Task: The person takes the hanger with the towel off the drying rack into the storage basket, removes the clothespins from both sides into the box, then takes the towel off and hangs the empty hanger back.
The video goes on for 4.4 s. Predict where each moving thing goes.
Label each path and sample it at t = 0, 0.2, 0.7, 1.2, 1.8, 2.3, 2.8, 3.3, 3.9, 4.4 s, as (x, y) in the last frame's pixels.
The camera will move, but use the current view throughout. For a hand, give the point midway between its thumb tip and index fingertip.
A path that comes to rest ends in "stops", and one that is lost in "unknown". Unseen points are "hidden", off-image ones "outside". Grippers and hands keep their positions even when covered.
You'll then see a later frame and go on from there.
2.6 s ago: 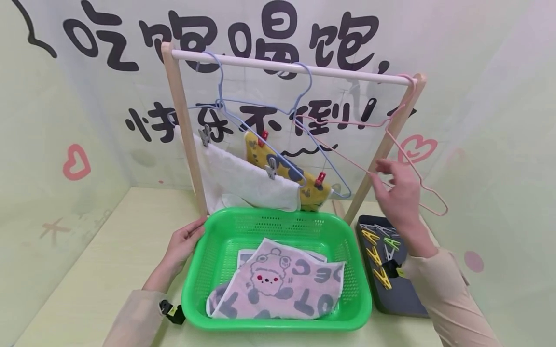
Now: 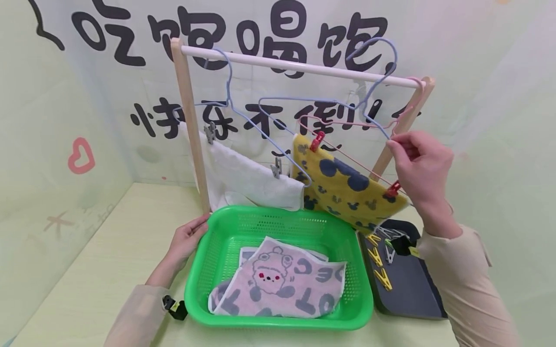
blue wire hanger: (360, 108) (374, 121) (412, 133) (466, 121) (395, 138) (335, 147) (308, 173) (292, 195) (287, 213) (281, 228)
yellow patterned towel: (346, 191) (356, 197) (380, 212) (401, 212) (352, 232) (302, 239) (293, 250) (286, 261) (284, 266) (283, 273)
red clothespin: (394, 189) (407, 199) (439, 218) (482, 221) (430, 227) (376, 223) (355, 240) (342, 257) (338, 272) (338, 281)
red clothespin: (317, 142) (329, 150) (357, 162) (385, 159) (328, 184) (279, 193) (266, 213) (258, 235) (257, 256) (255, 277)
left hand: (201, 219) (202, 219) (201, 219) (201, 218) (201, 219) (202, 219) (201, 218) (196, 216) (181, 237) (182, 263)
right hand: (381, 139) (396, 150) (434, 169) (489, 164) (425, 170) (364, 175) (335, 198) (316, 216) (309, 230) (304, 243)

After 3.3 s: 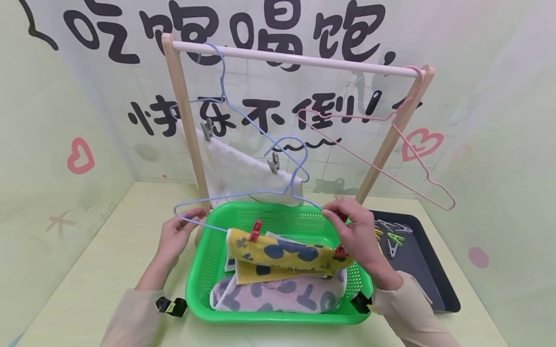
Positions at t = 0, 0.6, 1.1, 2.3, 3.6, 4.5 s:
blue wire hanger: (289, 191) (284, 209) (280, 224) hidden (271, 226) (272, 226)
yellow patterned towel: (284, 257) (284, 263) (283, 269) hidden (282, 269) (282, 269)
red clothespin: (341, 253) (338, 267) (340, 276) (335, 269) (393, 250) hidden
red clothespin: (255, 231) (255, 253) (255, 273) hidden (251, 272) (251, 272)
left hand: (195, 214) (179, 234) (181, 261) unknown
right hand: (314, 212) (308, 226) (303, 239) (324, 260) (384, 246) (386, 264)

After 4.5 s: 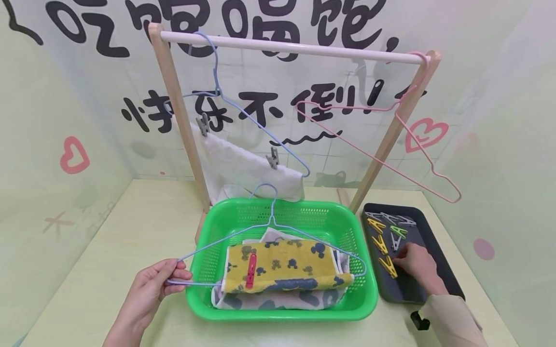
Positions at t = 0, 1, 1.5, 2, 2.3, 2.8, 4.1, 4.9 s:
yellow patterned towel: (282, 267) (283, 267) (283, 267) (278, 271) (276, 273) (274, 275) (283, 266) (284, 267)
red clothespin: (251, 271) (252, 271) (252, 271) (252, 272) (253, 272) (252, 273) (354, 231) (416, 251)
right hand: (389, 259) (363, 234) (312, 245) (275, 254) (253, 257) (244, 264) (345, 227) (406, 249)

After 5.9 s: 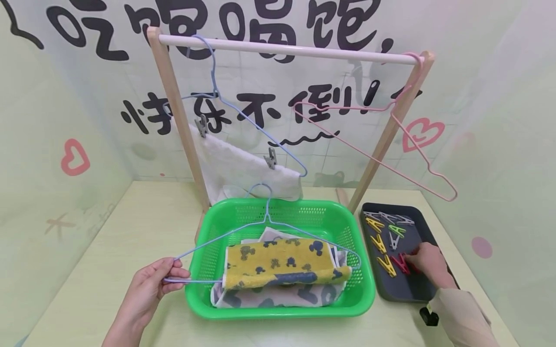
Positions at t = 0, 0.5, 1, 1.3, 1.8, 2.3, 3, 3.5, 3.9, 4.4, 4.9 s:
blue wire hanger: (268, 221) (259, 211) (252, 204) (253, 204) (254, 200) (241, 193) (227, 184) (242, 195) (235, 192) (231, 191) (238, 192)
yellow patterned towel: (282, 264) (284, 260) (281, 256) (281, 255) (280, 253) (277, 249) (273, 255) (272, 263) (272, 257) (275, 256) (278, 273)
left hand: (171, 263) (167, 263) (164, 263) (164, 264) (165, 262) (153, 257) (141, 256) (150, 258) stops
right hand: (401, 258) (385, 237) (337, 241) (329, 239) (330, 236) (322, 252) (319, 257) (317, 233) (317, 260) (330, 282) (323, 268)

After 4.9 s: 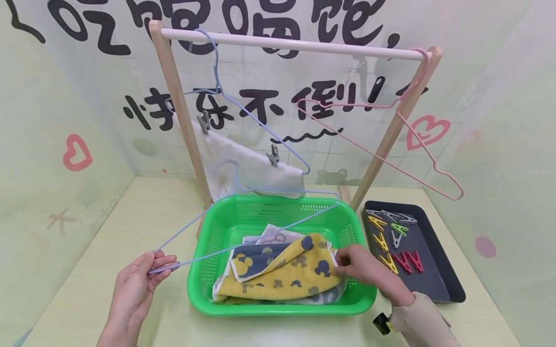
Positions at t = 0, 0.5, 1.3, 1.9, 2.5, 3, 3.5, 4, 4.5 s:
blue wire hanger: (241, 189) (254, 202) (287, 224) (327, 223) (388, 181) (403, 136) (422, 82) (372, 102) (361, 105)
left hand: (152, 251) (160, 255) (189, 261) (177, 234) (194, 221) stops
right hand: (325, 266) (342, 222) (348, 257) (394, 263) (466, 240) unknown

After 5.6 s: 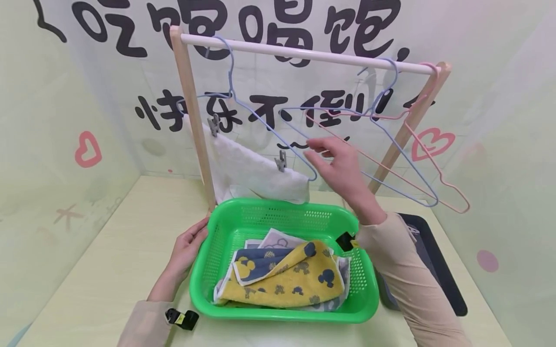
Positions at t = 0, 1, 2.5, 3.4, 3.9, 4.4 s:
blue wire hanger: (231, 95) (239, 92) (397, 22) (334, 134) (295, 181) (286, 199)
white towel: (250, 173) (255, 171) (305, 165) (289, 223) (280, 239) (281, 242)
gray clothespin: (214, 125) (217, 121) (280, 80) (270, 167) (253, 207) (246, 230)
gray clothespin: (281, 161) (292, 155) (433, 162) (381, 212) (341, 240) (332, 256)
right hand: (299, 148) (291, 141) (469, 136) (390, 196) (344, 227) (333, 240)

